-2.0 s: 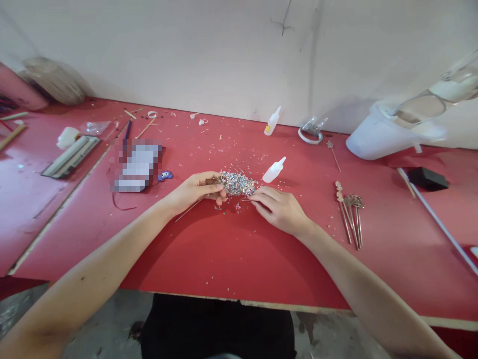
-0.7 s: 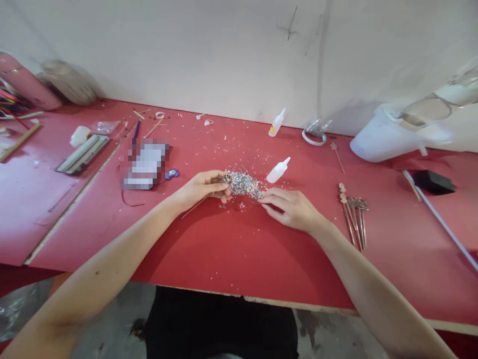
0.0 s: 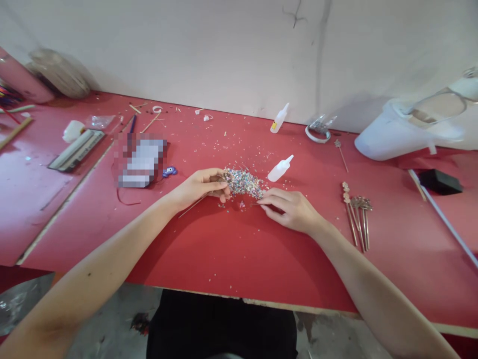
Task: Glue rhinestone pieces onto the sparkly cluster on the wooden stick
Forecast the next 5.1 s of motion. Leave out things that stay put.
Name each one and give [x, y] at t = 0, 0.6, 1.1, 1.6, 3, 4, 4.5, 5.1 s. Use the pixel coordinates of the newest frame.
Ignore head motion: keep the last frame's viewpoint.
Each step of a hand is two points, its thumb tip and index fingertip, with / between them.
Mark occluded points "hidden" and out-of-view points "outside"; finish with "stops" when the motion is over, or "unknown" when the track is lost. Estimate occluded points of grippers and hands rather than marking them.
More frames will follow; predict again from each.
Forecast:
left hand: [228, 185]/[230, 182] [229, 185]/[231, 183] [228, 185]/[232, 183] [229, 185]/[232, 183] [229, 185]/[229, 183] [223, 177]/[223, 173] [224, 179]/[225, 176] [224, 179]/[226, 177]
right hand: [268, 204]/[260, 204] [264, 204]/[256, 202] [262, 204]/[254, 203] [261, 204]/[253, 202] [260, 204]/[252, 202] [264, 209]/[256, 208] [262, 211]/[255, 210] [260, 213]/[254, 213]

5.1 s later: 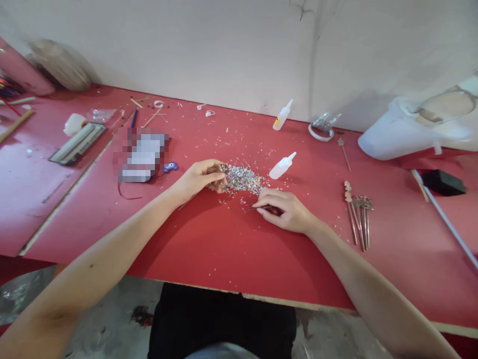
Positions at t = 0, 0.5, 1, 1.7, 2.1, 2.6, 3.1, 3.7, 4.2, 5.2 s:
metal hairpin stick with ornamental head: [203, 187] [203, 188] [206, 187] [229, 198] [222, 198] [218, 195] stops
thin dark rhinestone picker tool: [265, 208] [266, 207] [273, 195] [279, 187] [279, 193] [290, 198] [289, 198] [290, 198] [291, 198] [288, 194]
left hand: [226, 176]/[227, 174] [227, 176]/[227, 174] [227, 177]/[227, 174] [250, 180]/[249, 179] [243, 178]/[242, 176] stops
right hand: [261, 210]/[254, 210] [263, 210]/[258, 211] [268, 196]/[263, 195] [272, 188]/[270, 189] [273, 194]/[271, 194] [284, 200]/[282, 200] [284, 200]/[281, 202] [285, 201]/[282, 202] [288, 201]/[281, 197] [283, 197]/[279, 195]

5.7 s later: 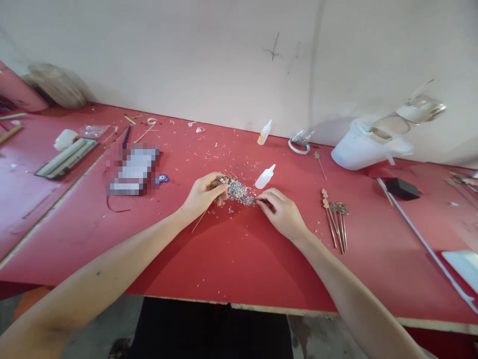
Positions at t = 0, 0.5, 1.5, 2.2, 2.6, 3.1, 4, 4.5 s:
right hand: [261, 202]/[257, 202] [259, 202]/[256, 203] [258, 201]/[254, 202] [258, 201]/[254, 201] [256, 204]/[250, 203] [254, 198]/[249, 196] [254, 201]/[250, 201] [254, 201]/[250, 201]

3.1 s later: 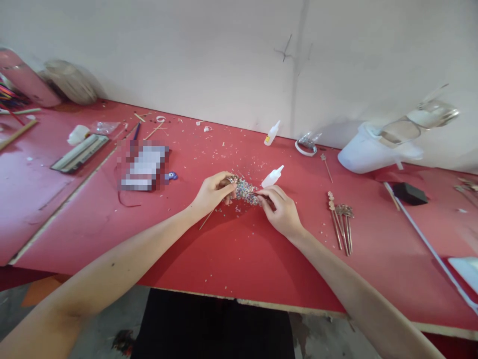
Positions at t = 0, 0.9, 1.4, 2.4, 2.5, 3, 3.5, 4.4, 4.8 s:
thin dark rhinestone picker tool: [263, 195] [264, 199] [264, 200] [264, 200] [264, 199] [262, 204] [267, 203] stops
right hand: [261, 197]/[256, 195] [261, 201]/[256, 200] [261, 200]/[256, 200] [260, 200]/[257, 201] [261, 200]/[257, 200] [259, 206]/[253, 204] [264, 203]/[259, 202] stops

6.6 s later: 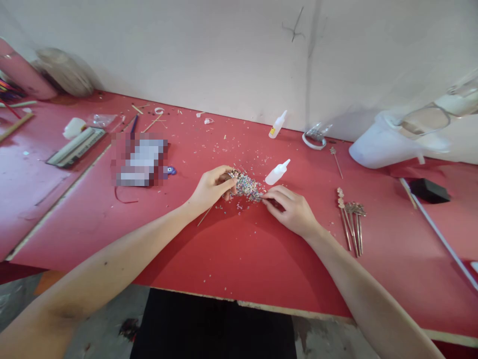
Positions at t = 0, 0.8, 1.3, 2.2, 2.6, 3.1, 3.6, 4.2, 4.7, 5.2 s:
left hand: [237, 180]/[238, 177] [238, 181]/[238, 178] [237, 180]/[238, 178] [237, 181]/[238, 176] [250, 193]/[249, 189] [245, 188]/[241, 182] [241, 184]/[237, 178] stops

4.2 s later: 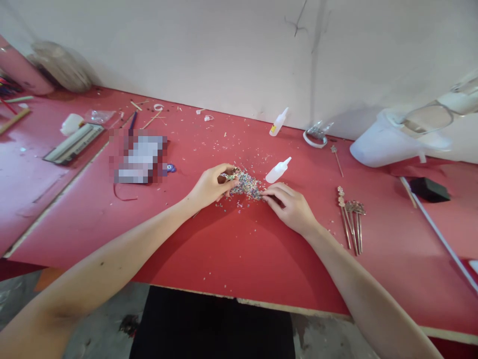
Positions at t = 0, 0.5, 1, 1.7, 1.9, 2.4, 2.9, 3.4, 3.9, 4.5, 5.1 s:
thin dark rhinestone picker tool: [270, 197] [270, 197] [265, 204] [271, 198] [271, 198] [268, 203] [270, 200] [267, 207] [268, 207] [273, 203] [273, 196]
right hand: [267, 197]/[262, 197] [267, 197]/[261, 196] [262, 204]/[256, 203] [267, 199]/[262, 198] [266, 199]/[262, 198] [264, 204]/[259, 202] [266, 200]/[261, 198] [264, 207]/[257, 207] [266, 208]/[258, 208] [271, 204]/[263, 204] [268, 196]/[264, 194]

